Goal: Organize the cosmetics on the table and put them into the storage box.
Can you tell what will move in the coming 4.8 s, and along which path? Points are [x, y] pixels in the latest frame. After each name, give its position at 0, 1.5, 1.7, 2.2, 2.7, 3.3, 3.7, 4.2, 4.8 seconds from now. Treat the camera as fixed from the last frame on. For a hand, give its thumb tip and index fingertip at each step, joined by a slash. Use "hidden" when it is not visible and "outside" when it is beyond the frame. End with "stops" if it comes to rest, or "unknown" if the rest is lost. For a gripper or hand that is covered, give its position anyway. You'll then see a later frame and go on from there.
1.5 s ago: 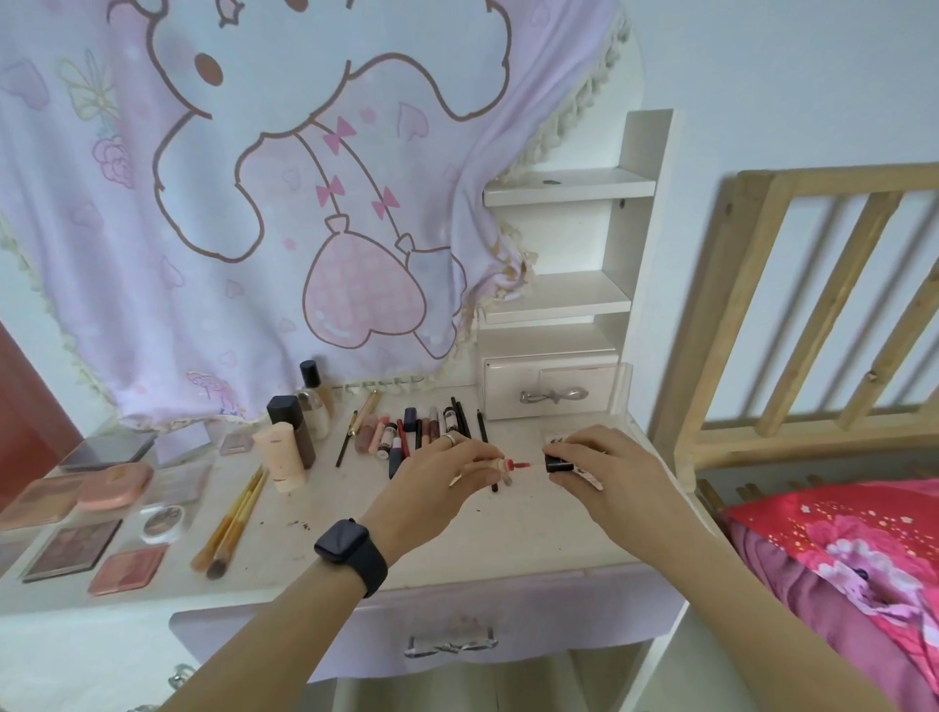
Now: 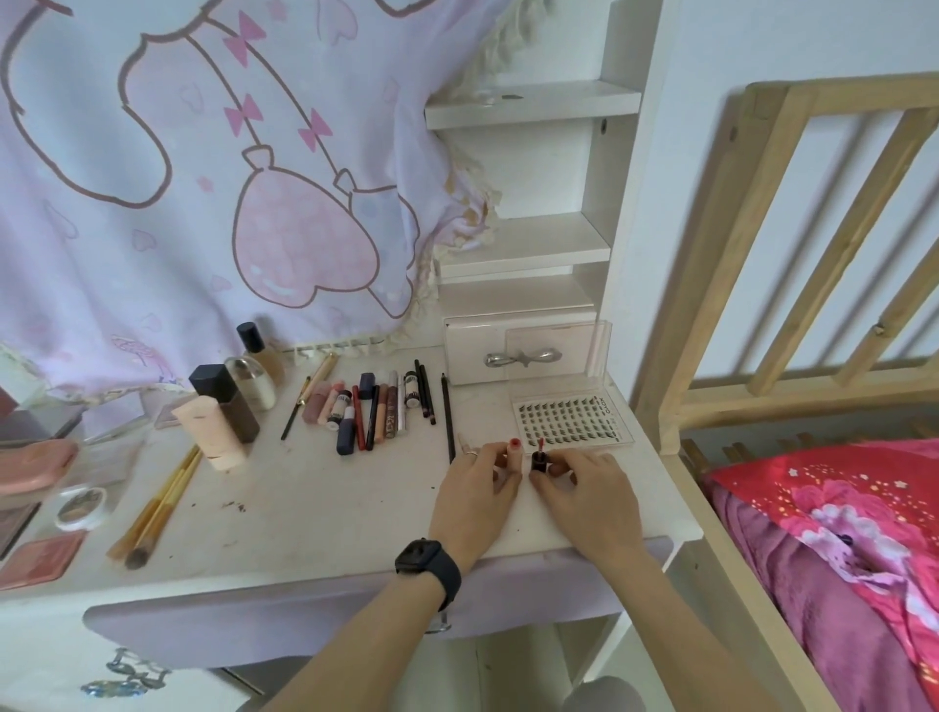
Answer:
black eyeliner pencil: [428, 393] [428, 393] [428, 393] [428, 393] [419, 374] [433, 544] [448, 538] [432, 548] [445, 496]
left hand: [520, 448]/[515, 456] [322, 471]/[309, 435] [318, 475]/[301, 437] [318, 476]/[300, 437] [317, 475]/[302, 437] [404, 545]/[417, 524] [403, 546]/[423, 529] [384, 541]/[410, 536] [414, 505]/[403, 466]
right hand: [534, 470]/[543, 459] [447, 521]/[439, 500] [415, 447]/[415, 425] [417, 405]/[437, 401] [416, 397]/[426, 410] [451, 545]/[439, 557] [474, 551]/[471, 551] [453, 555]/[445, 568] [492, 534]/[475, 544]

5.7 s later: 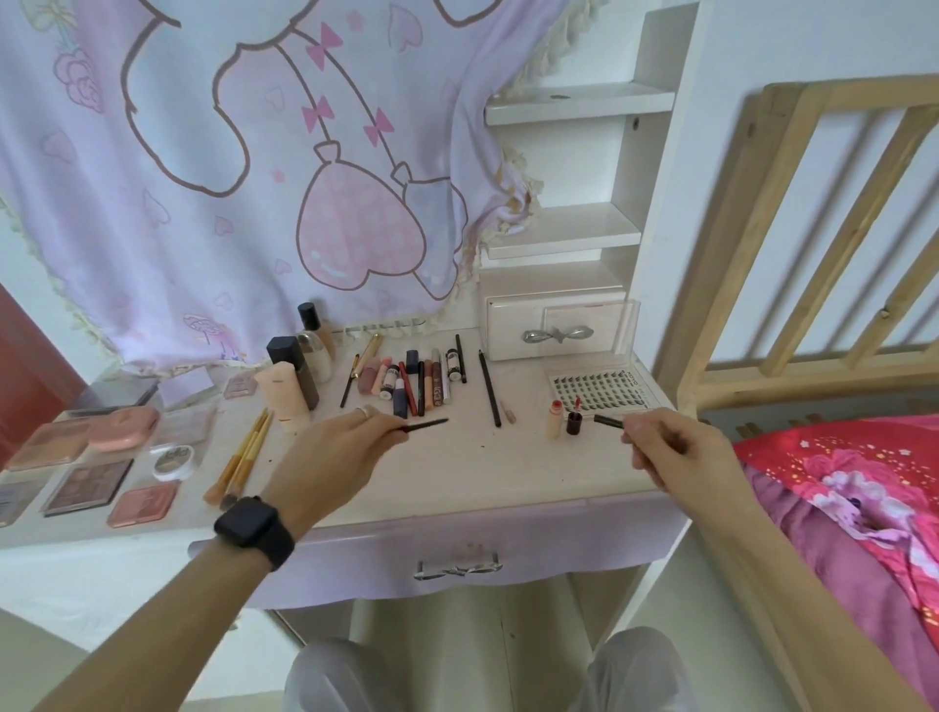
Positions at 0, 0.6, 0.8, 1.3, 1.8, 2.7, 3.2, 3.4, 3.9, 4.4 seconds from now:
black eyeliner pencil: [417, 426] [485, 404] [515, 385] [538, 383] [548, 389] stops
short black pencil cap: [609, 421] [609, 431] [628, 413] [615, 416] [615, 418] [567, 386] [519, 374] [536, 392] [543, 395] [544, 401]
left hand: [406, 430]/[406, 418] [489, 388]/[490, 392] [522, 370]/[513, 375] [553, 376]/[538, 386] [552, 390]/[538, 394] [575, 398]/[574, 395] [526, 371]/[517, 382] [543, 394]/[527, 397] [548, 398]/[534, 403] [526, 371]/[517, 380]
right hand: [629, 413]/[625, 440] [599, 445]/[600, 448] [619, 428]/[620, 430] [606, 430]/[613, 434] [608, 432]/[613, 434] [574, 411]/[577, 401] [624, 434]/[621, 422] [618, 448]/[617, 436] [622, 448]/[614, 442] [620, 449]/[613, 446]

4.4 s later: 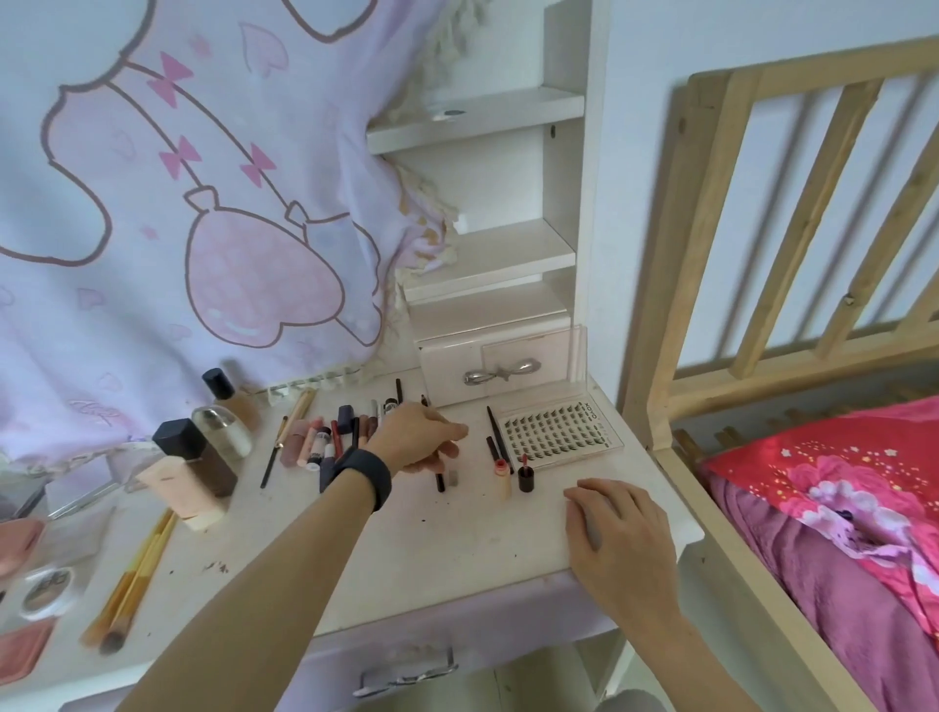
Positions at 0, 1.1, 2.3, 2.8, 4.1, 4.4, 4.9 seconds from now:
slim black makeup pencil: [399, 392] hidden [413, 510] [442, 527] [414, 475] [416, 489] [418, 465]
long black pencil cap: hidden hidden hidden hidden [438, 510] [426, 514] [533, 488]
left hand: [465, 425]/[457, 435] [405, 396]/[388, 391] [366, 530]/[360, 465] [386, 554]/[395, 532] [442, 509]/[446, 499] [438, 514]/[436, 504] [423, 478]/[396, 462]
right hand: [578, 510]/[572, 503] [415, 551]/[412, 534] [450, 547]/[437, 556] [479, 541]/[469, 544] [459, 542]/[450, 531] [438, 546]/[429, 541] [536, 515]/[538, 510]

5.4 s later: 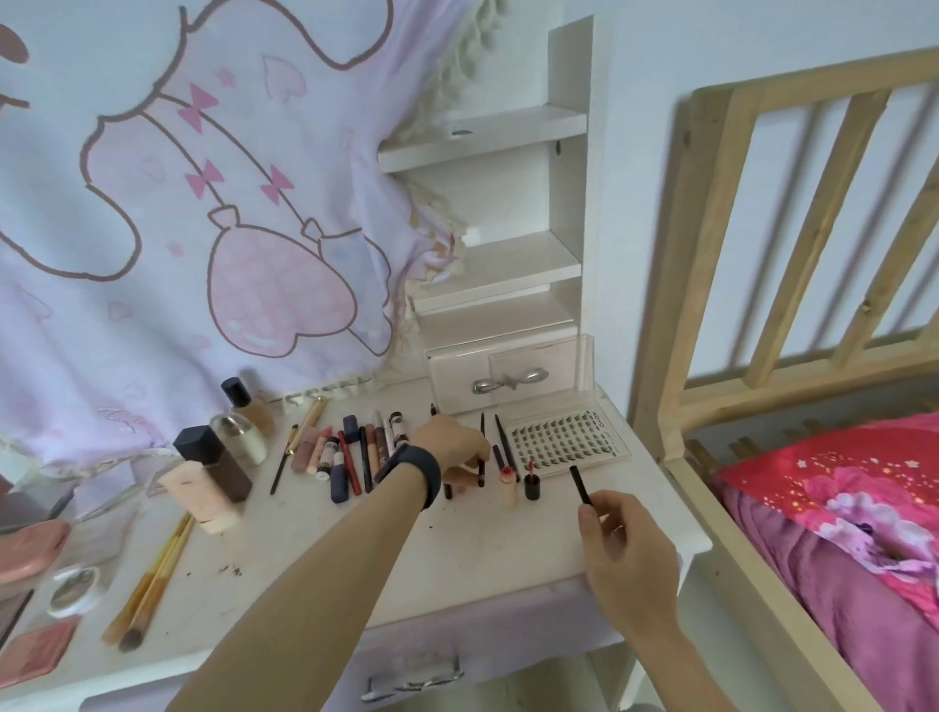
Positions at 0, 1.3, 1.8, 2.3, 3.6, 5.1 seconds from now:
long black pencil cap: [580, 486] [567, 491] [489, 489] [474, 455] [490, 469] [490, 469]
left hand: [483, 455]/[480, 455] [486, 446]/[480, 454] [487, 476]/[492, 468] [475, 437]/[467, 448] [435, 434]/[434, 434] [401, 419]/[383, 413]
right hand: [581, 512]/[585, 506] [574, 509]/[574, 504] [495, 517]/[490, 505] [576, 533]/[586, 499] [578, 537]/[584, 507] [429, 559]/[431, 534]

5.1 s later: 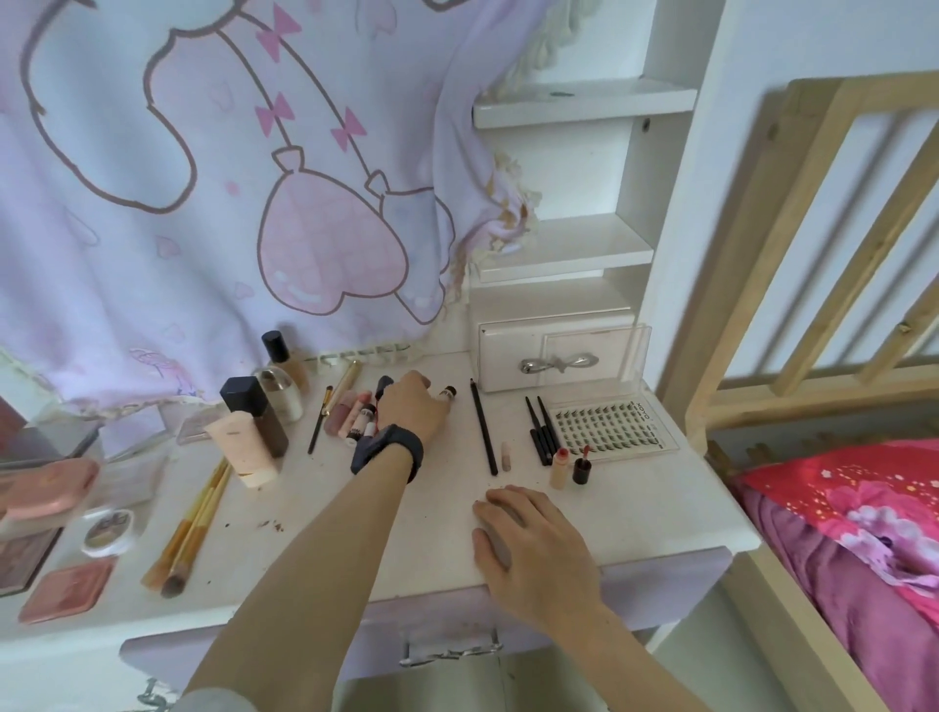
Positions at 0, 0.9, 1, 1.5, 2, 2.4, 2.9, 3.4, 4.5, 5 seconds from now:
pale lip tint tube with black base: [442, 396] [504, 536] [517, 548] [526, 557] [523, 539] [508, 528] [511, 522] [509, 522] [507, 527] [512, 534]
black and silver lip tint applicator cap: hidden hidden hidden hidden [558, 549] [542, 531] [543, 527] hidden [541, 532] [554, 536]
left hand: [446, 390]/[425, 383] [480, 539]/[492, 515] [494, 545]/[503, 527] [502, 530]/[507, 553] [525, 547]/[535, 517] [515, 528]/[524, 498] [515, 521]/[529, 496] [514, 522]/[525, 496] [516, 526]/[525, 501] [515, 530]/[523, 488]
right hand: [480, 532]/[479, 508] [537, 525]/[522, 533] [548, 532]/[530, 554] [554, 541]/[550, 564] [551, 500]/[544, 529] [545, 505]/[538, 506] [543, 515]/[540, 508] [542, 511]/[542, 497] [544, 506]/[531, 515] [545, 536]/[545, 522]

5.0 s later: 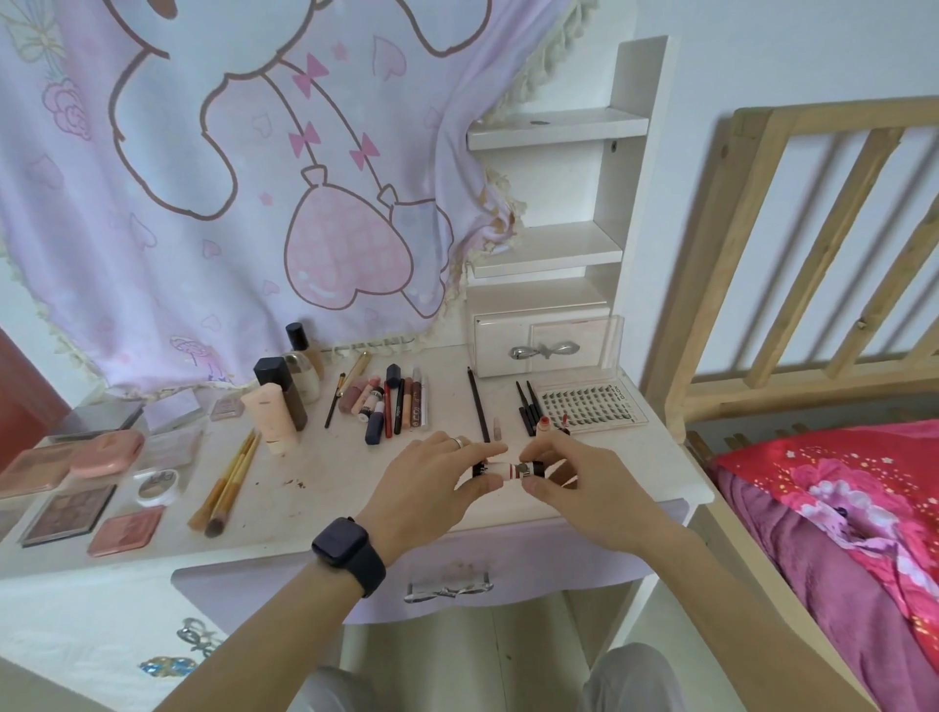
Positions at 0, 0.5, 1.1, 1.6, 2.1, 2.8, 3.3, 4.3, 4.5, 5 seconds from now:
pale lip tint tube with black base: [496, 470] [507, 462] [504, 451] [548, 449] stops
black and silver lip tint applicator cap: [530, 470] [561, 461] [586, 469] [593, 457] [573, 455] stops
white makeup pen: [424, 402] [424, 402] [424, 402] [424, 402] [424, 402] [424, 402] [424, 402] [431, 394] [429, 399] [429, 469]
left hand: [500, 470]/[507, 441] [502, 460]/[509, 447] [503, 453]/[509, 446] [555, 451]/[546, 449] [553, 460]/[540, 459] [556, 465]/[536, 454] [414, 450]/[411, 429] [426, 409]/[413, 414] [398, 402]/[399, 419] [380, 442]/[390, 435]
right hand: [524, 475]/[524, 462] [559, 469]/[544, 448] [582, 479]/[573, 463] [585, 463]/[587, 451] [570, 460]/[577, 444] [572, 460]/[579, 446] [486, 496]/[482, 483] [460, 492]/[457, 467] [460, 492]/[456, 468] [466, 465]/[450, 476]

